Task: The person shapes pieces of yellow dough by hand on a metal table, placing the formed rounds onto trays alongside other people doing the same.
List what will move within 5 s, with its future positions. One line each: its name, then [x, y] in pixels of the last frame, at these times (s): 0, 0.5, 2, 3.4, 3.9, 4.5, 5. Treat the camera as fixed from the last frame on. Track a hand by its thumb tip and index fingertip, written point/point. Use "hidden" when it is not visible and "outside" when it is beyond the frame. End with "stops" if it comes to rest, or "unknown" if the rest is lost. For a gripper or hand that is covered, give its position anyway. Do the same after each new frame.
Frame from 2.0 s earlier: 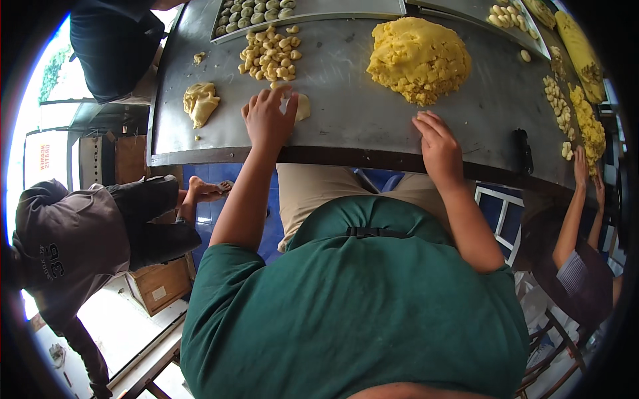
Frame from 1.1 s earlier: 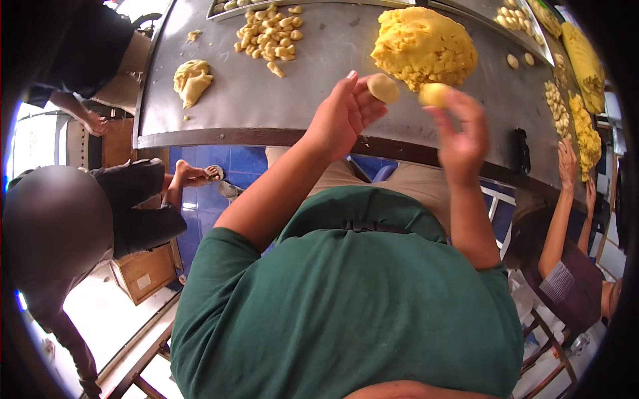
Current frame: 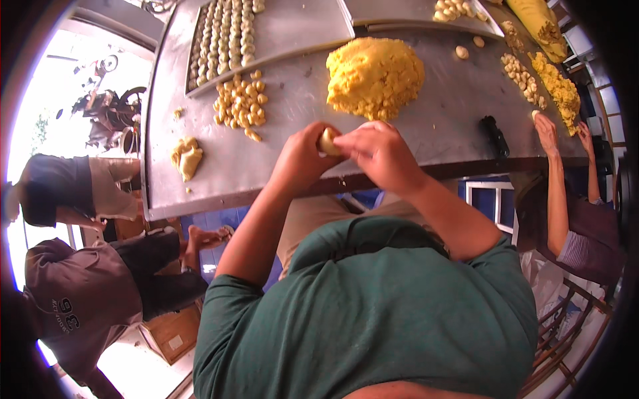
pale dough round: [329, 142] hidden hidden [285, 167] hidden hidden hidden
left hand: [346, 159]/[335, 142] [352, 165]/[344, 152] [319, 116]/[304, 96] [286, 158]/[278, 149] [266, 139]/[260, 119] [256, 137]/[247, 136] [258, 143]/[257, 134]
right hand: [347, 154]/[338, 143] [354, 165]/[347, 158] [331, 143]/[335, 131] [398, 106]/[401, 97] [418, 70]/[417, 55] [410, 118]/[412, 107] [405, 119]/[404, 108]

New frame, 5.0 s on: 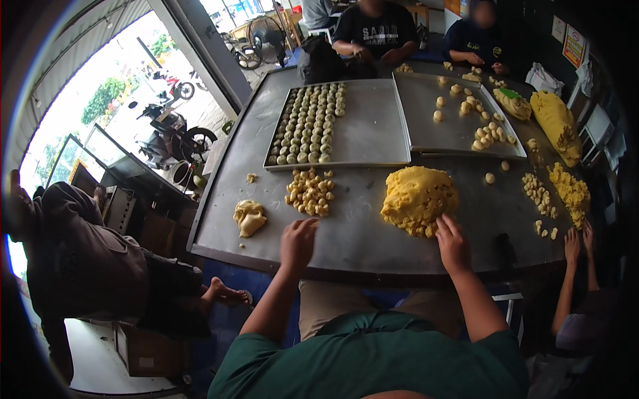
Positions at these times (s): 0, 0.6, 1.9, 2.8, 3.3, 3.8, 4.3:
small lump of yellow filling: hidden [428, 241] [449, 235] [442, 232] [437, 231] hidden hidden
left hand: [319, 229]/[320, 222] [360, 245]/[358, 236] [360, 238]/[360, 226] [356, 240]/[355, 231] [356, 242]/[354, 233] [359, 241]/[360, 229] [357, 239]/[355, 232]
right hand: [437, 236]/[438, 227] [431, 246]/[433, 236] [450, 243]/[448, 234] [441, 254]/[441, 243] [437, 241]/[435, 233] [453, 252]/[453, 241] [448, 243]/[446, 231]

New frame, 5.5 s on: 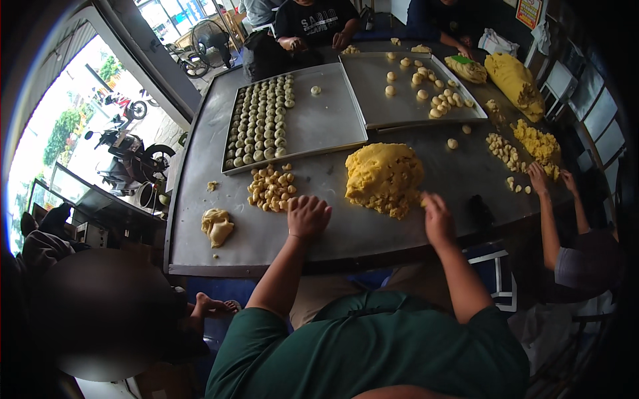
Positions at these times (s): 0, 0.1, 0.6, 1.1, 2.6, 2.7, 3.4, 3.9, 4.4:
pale dough round: hidden hidden [298, 232] [355, 223] [354, 234] hidden hidden hidden hidden
small lump of yellow filling: [423, 199] [435, 201] [421, 208] [402, 218] hidden hidden hidden hidden hidden
left hand: [322, 202]/[315, 203] [317, 204]/[310, 207] [290, 227]/[287, 223] [332, 216]/[357, 215] [361, 244]/[351, 232] [359, 245]/[351, 230] [371, 238]/[365, 232] [359, 217]/[346, 186] [340, 205]/[318, 188]
right hand: [423, 212]/[422, 198] [429, 210]/[430, 197] [419, 230]/[413, 218] [404, 230]/[409, 220] [358, 242]/[352, 237] [359, 245]/[352, 240] [364, 231]/[361, 199] [367, 217]/[353, 219] [353, 228]/[351, 219]

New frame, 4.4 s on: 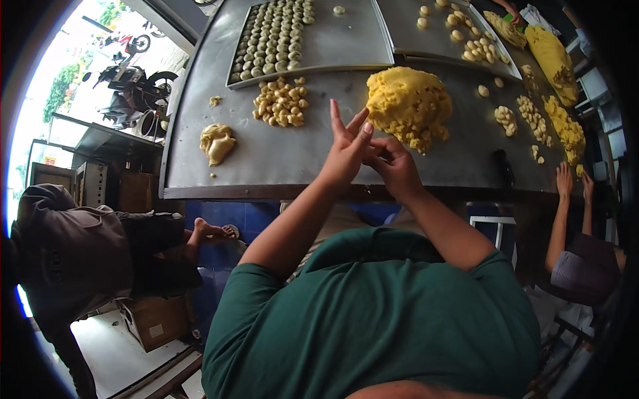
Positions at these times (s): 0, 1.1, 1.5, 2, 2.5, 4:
pale dough round: hidden [364, 65] [448, 77] stops
small lump of yellow filling: hidden hidden hidden hidden [416, 144] [415, 162]
left hand: [355, 124]/[330, 105] [310, 124]/[332, 110] [298, 110]/[295, 101] [333, 156]/[331, 142] [335, 154]/[335, 141] [327, 149]/[329, 137]
right hand: [367, 153]/[365, 143] [415, 149]/[419, 139] [410, 150]/[416, 138] [409, 147]/[421, 127] [419, 149]/[420, 142] [424, 165]/[419, 156]

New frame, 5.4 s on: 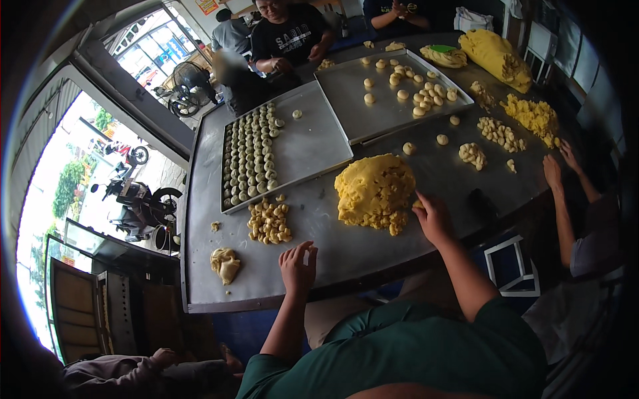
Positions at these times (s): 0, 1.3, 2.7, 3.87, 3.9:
pale dough round: hidden [306, 258] [349, 265] stops
small lump of yellow filling: [417, 205] [418, 201] [353, 261] hidden hidden
left hand: [314, 251]/[311, 247] [293, 244]/[289, 249] [361, 275]/[356, 262] [365, 275]/[357, 251] [364, 278]/[357, 255]
right hand: [414, 215]/[416, 197] [418, 210]/[416, 194] [362, 270]/[350, 263] [365, 271]/[356, 260] [365, 272]/[356, 263]

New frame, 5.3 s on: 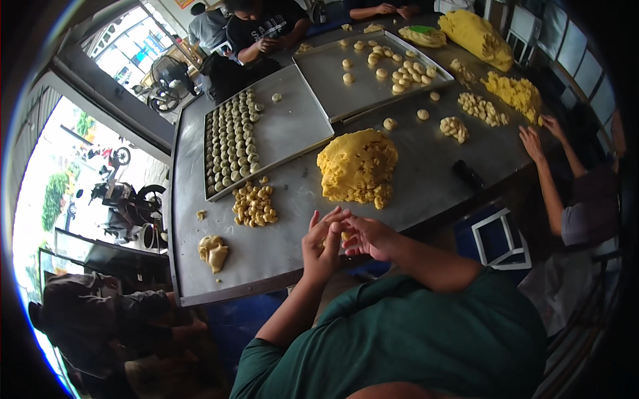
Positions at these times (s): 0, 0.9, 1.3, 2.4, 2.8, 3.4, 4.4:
pale dough round: [344, 235] [336, 231] [333, 230] [299, 166] hidden hidden hidden
left hand: [342, 225]/[343, 219] [315, 208]/[296, 193] [323, 213]/[298, 198] [292, 226]/[282, 213] [271, 236]/[261, 225] [271, 218]/[263, 208] [321, 225]/[316, 216]
right hand: [347, 213]/[339, 219] [335, 225]/[328, 225] [341, 234]/[337, 225] [389, 195]/[388, 189] [397, 171]/[399, 164] [385, 195]/[384, 186] [405, 201]/[399, 192]

